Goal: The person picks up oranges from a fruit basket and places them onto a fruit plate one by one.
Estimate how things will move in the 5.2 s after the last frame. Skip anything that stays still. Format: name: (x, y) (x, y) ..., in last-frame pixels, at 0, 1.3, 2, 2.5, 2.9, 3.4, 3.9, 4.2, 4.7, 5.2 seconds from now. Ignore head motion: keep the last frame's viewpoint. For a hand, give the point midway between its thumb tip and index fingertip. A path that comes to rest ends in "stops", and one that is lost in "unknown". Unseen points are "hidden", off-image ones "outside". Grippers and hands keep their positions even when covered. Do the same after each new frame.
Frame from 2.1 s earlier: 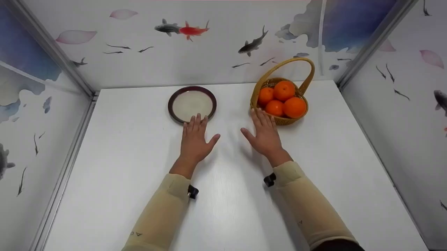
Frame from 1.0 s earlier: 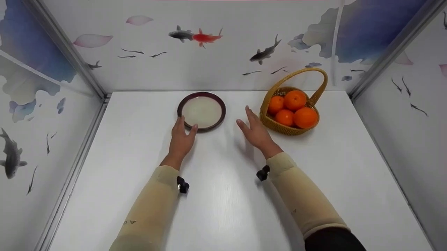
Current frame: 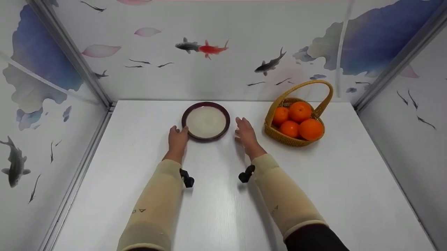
cream plate with dark red rim: (206, 121) (207, 121) (209, 125) (211, 130) (213, 133) (216, 139) (218, 147) (220, 153) (220, 163) (219, 176)
left hand: (185, 127) (191, 130) (194, 134) (195, 139) (197, 143) (199, 148) (200, 155) (202, 160) (199, 163) (198, 173)
right hand: (243, 119) (229, 129) (233, 133) (235, 137) (238, 141) (240, 147) (242, 154) (245, 158) (248, 165) (249, 174)

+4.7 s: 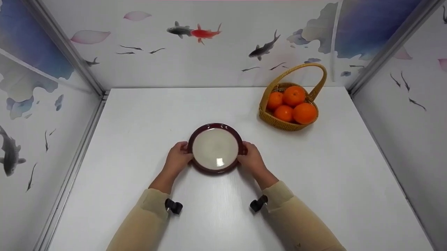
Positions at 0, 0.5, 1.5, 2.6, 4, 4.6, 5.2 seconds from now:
cream plate with dark red rim: (215, 149) (215, 161) (213, 167) stops
left hand: (195, 149) (194, 158) (192, 166) stops
right hand: (243, 150) (244, 159) (242, 164) (267, 129) (280, 123) (281, 125) (280, 130)

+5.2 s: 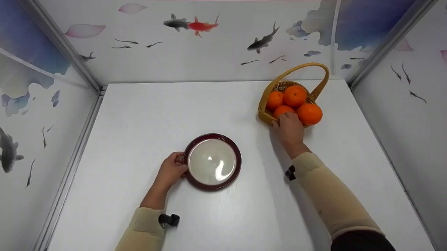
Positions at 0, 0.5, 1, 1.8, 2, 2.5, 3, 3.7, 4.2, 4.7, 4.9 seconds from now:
wicker fruit basket: (288, 106) (287, 111) (284, 119) (281, 127) (280, 130) (278, 135) stops
orange: (309, 114) (309, 120) (307, 129) (304, 140) (303, 143) (301, 150) (299, 154) (297, 153) (294, 150) (292, 152) (292, 153)
orange: (295, 96) (294, 101) (292, 110) (290, 118) (289, 121) (286, 126) (285, 129) stops
orange: (284, 113) (282, 118) (279, 126) (276, 135) (274, 138) (272, 144) (271, 148) stops
right hand: (280, 124) (277, 130) (273, 136) (268, 145) (267, 148) (264, 154) (264, 158) (261, 157) (274, 148) (284, 149) (288, 150)

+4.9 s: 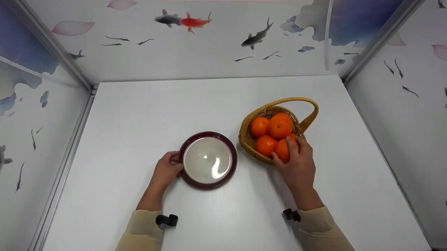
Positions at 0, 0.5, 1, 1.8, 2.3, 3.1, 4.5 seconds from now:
orange: (288, 150) (288, 150) (286, 150) (258, 157) (237, 165) (219, 172) (219, 171)
right hand: (283, 146) (285, 147) (285, 147) (256, 157) (235, 165) (216, 173) (234, 160)

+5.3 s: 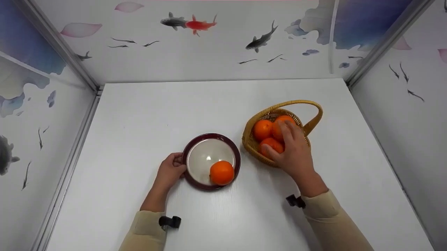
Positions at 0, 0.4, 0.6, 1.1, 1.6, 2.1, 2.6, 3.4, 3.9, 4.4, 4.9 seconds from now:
orange: (284, 129) (284, 129) (283, 129) (283, 129) (283, 129) (283, 129) (277, 134) (250, 155) (238, 163) (232, 166) (228, 166)
right hand: (274, 135) (280, 127) (280, 127) (281, 126) (281, 126) (281, 127) (275, 130) (248, 154) (237, 162) (231, 165) (227, 165)

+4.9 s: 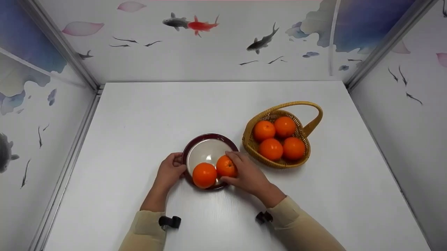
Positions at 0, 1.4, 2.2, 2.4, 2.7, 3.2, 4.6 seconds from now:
right hand: (227, 166) (240, 153) (263, 140) (265, 141) (267, 144) (267, 146) (271, 150)

